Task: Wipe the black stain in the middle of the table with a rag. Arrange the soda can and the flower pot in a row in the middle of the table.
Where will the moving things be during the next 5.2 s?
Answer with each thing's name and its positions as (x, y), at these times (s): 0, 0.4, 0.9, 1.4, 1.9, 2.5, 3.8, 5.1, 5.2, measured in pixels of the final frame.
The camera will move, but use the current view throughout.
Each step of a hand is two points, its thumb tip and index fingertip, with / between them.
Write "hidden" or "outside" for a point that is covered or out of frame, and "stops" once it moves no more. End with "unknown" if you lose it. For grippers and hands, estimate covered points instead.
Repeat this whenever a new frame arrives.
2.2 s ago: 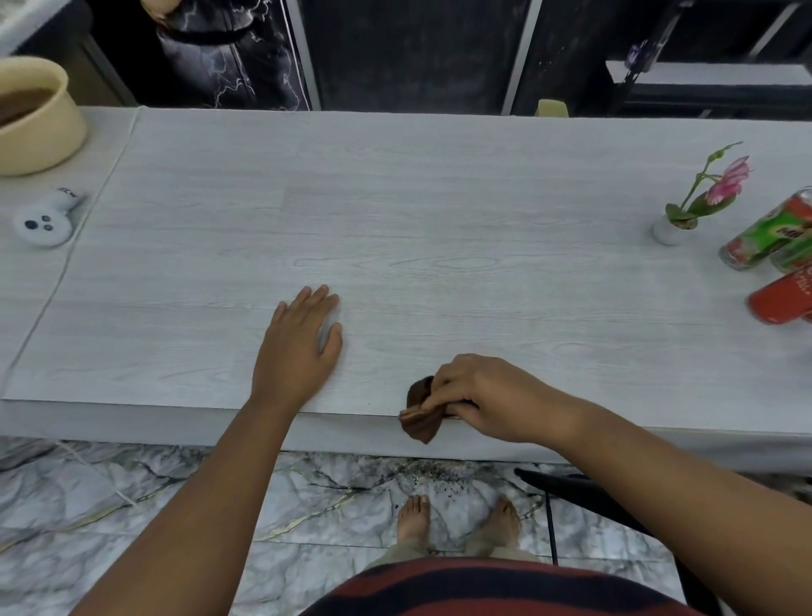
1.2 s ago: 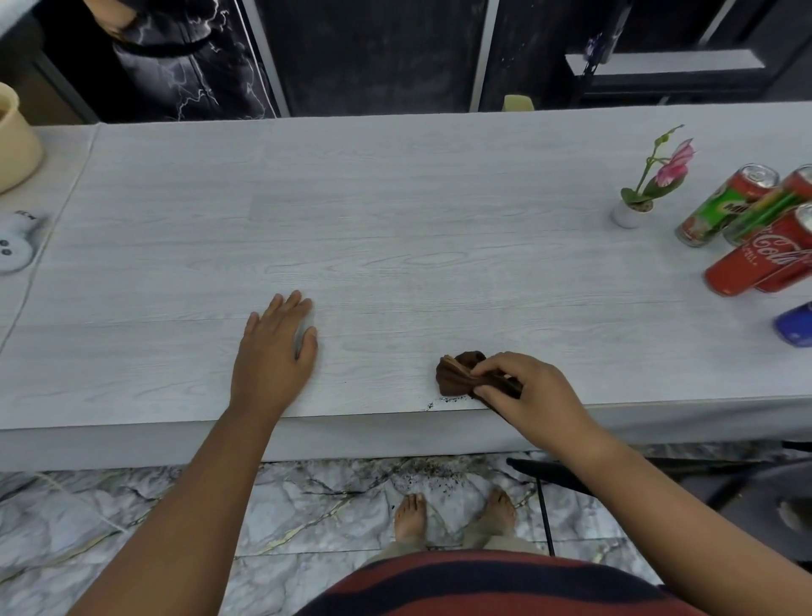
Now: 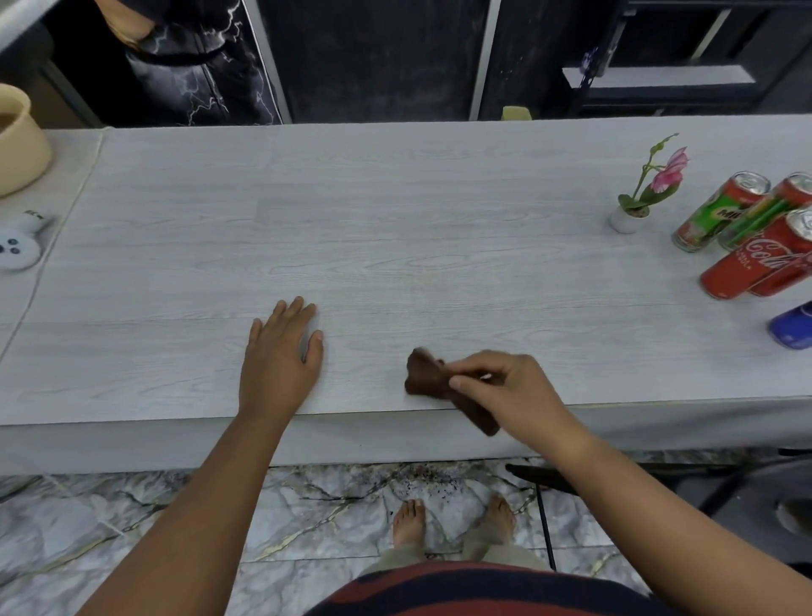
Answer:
brown rag: (441, 382) (435, 362) (480, 330) (488, 341) (537, 358) (768, 485) outside outside outside
blue Pepsi can: (793, 326) (793, 326) (793, 326) (793, 326) (793, 326) (793, 326) (793, 326) outside outside
left hand: (312, 332)/(305, 307) (312, 334)/(306, 306) (320, 338)/(312, 314) (464, 355)/(462, 297) (505, 351)/(509, 338) (739, 444)/(750, 442) outside (758, 296)/(733, 238) (761, 291)/(741, 239)
right hand: (455, 381)/(447, 368) (446, 379)/(439, 364) (488, 332)/(483, 320) (502, 374)/(519, 337) (572, 369)/(567, 360) outside/(806, 507) outside (790, 327)/outside (790, 325)/outside

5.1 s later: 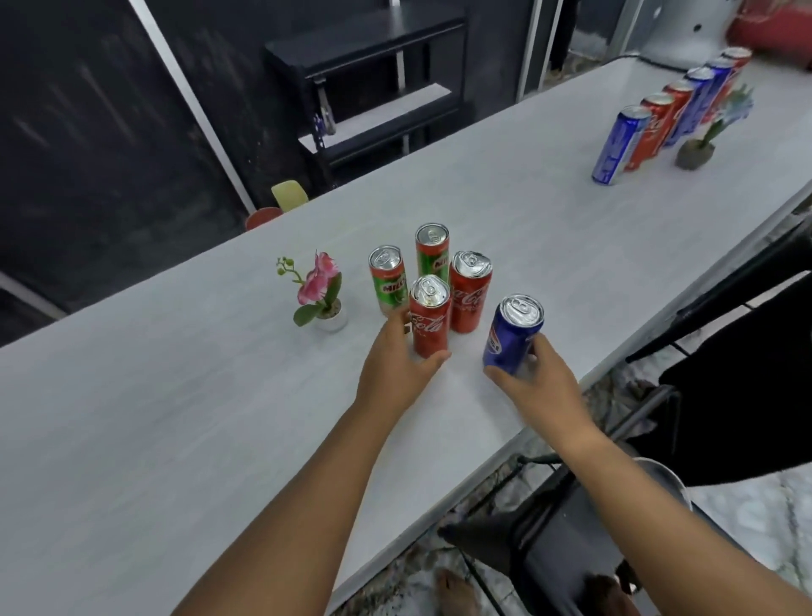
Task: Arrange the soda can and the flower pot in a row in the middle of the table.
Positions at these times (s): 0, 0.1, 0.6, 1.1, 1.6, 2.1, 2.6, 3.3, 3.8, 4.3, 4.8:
red Coca-Cola can: (430, 318) (430, 315) (326, 367) (161, 451) (69, 506) (73, 509) (61, 513) stops
blue Pepsi can: (511, 334) (510, 331) (404, 359) (252, 404) (161, 447) (162, 452) (153, 451) (146, 459) stops
green Milo can: (390, 279) (390, 279) (390, 279) (390, 279) (390, 279) (390, 279) (390, 279) (390, 279) (390, 279) (389, 281) (354, 331)
red Coca-Cola can: (469, 291) (469, 291) (469, 291) (469, 291) (469, 291) (469, 291) (469, 291) (469, 291) (469, 291) (470, 289) (432, 314)
left hand: (450, 351)/(410, 303) (449, 345)/(415, 302) (356, 390)/(315, 363) (207, 464)/(164, 452) (123, 509)/(78, 501) (137, 527)/(83, 511) (131, 529)/(72, 521) (204, 555)/(169, 537) (370, 387)/(347, 358) (409, 307)/(377, 285) (376, 357)/(347, 333)
right hand: (485, 369)/(503, 342) (485, 366)/(503, 340) (388, 400)/(404, 363) (250, 452)/(264, 416) (159, 497)/(177, 454) (168, 508)/(184, 452) (183, 494)/(172, 449) (262, 471)/(266, 419) (439, 374)/(459, 346) (444, 317)/(478, 297) (411, 350)/(434, 323)

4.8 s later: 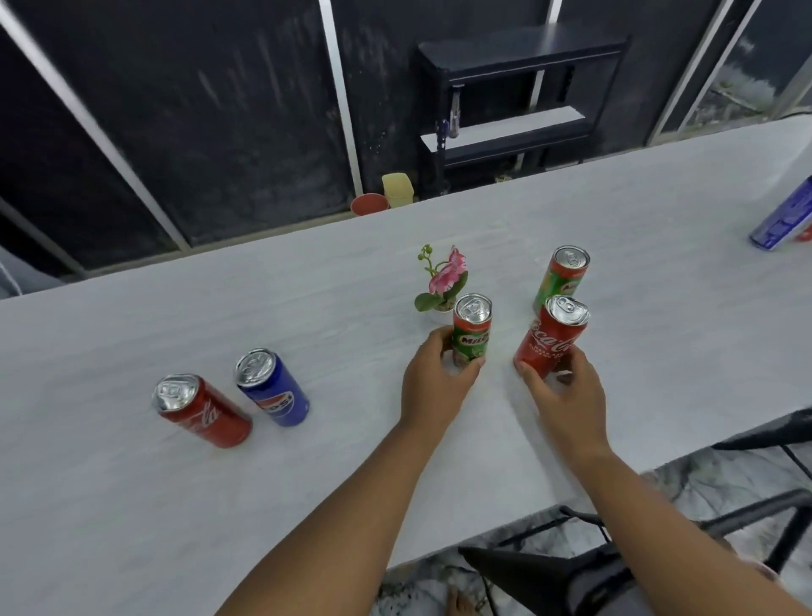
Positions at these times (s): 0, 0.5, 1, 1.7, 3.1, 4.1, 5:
green Milo can: (471, 330) (314, 444) (152, 487) (136, 431) stops
red Coca-Cola can: (551, 335) (408, 359) (349, 369) (346, 368) (335, 372) stops
green Milo can: (562, 277) (562, 277) (562, 277) (562, 277) (562, 277) (560, 279) (403, 356)
left hand: (483, 361)/(460, 330) (341, 472)/(312, 439) (200, 506)/(157, 477) (172, 462)/(141, 431) (172, 496)/(119, 480) (399, 473)/(392, 440) (295, 528)/(292, 492)
right hand: (521, 364)/(549, 345) (382, 402)/(404, 371) (330, 412)/(348, 378) (330, 416)/(351, 385) (329, 421)/(357, 367) (535, 305)/(572, 286) (385, 390)/(412, 360)

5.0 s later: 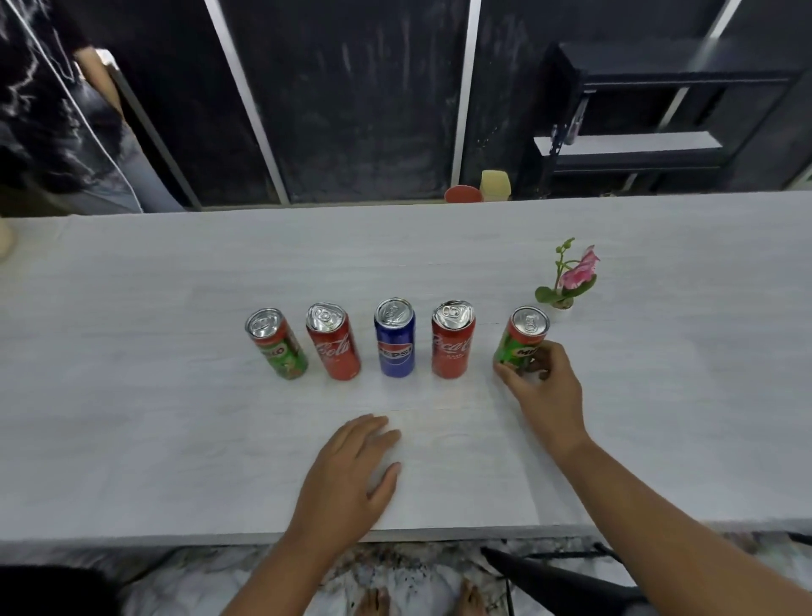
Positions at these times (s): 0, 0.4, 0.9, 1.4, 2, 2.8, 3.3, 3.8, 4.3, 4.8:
small white pot with pink flower: (562, 292) (562, 292) (562, 292) (562, 292) (577, 330) (507, 416) (416, 412) (393, 412) stops
left hand: (394, 464)/(395, 433) (381, 463)/(381, 437) (380, 462)/(381, 437) (382, 464)/(382, 437) (380, 462)/(382, 435) (355, 471)/(347, 428) (323, 466)/(317, 428) stops
right hand: (496, 367)/(526, 347) (481, 367)/(514, 343) (486, 391)/(523, 352) (545, 340)/(572, 321) (557, 347)/(574, 337) (481, 435)/(504, 418) (397, 432)/(420, 416) (379, 433)/(408, 408) (382, 439)/(409, 406) (381, 440)/(407, 396)

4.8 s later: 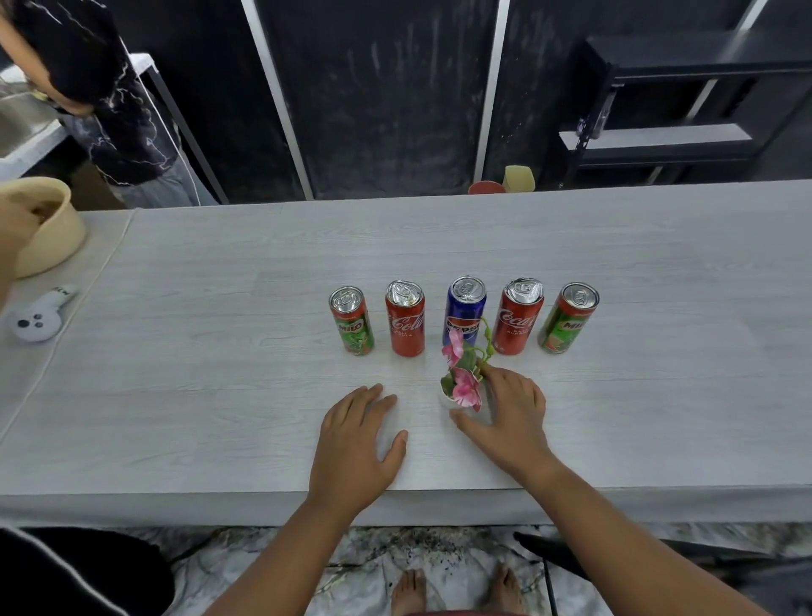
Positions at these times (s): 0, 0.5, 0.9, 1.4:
right hand: (454, 408)/(474, 370) (451, 405)/(471, 386) (448, 404)/(472, 389) (456, 410)/(480, 396)

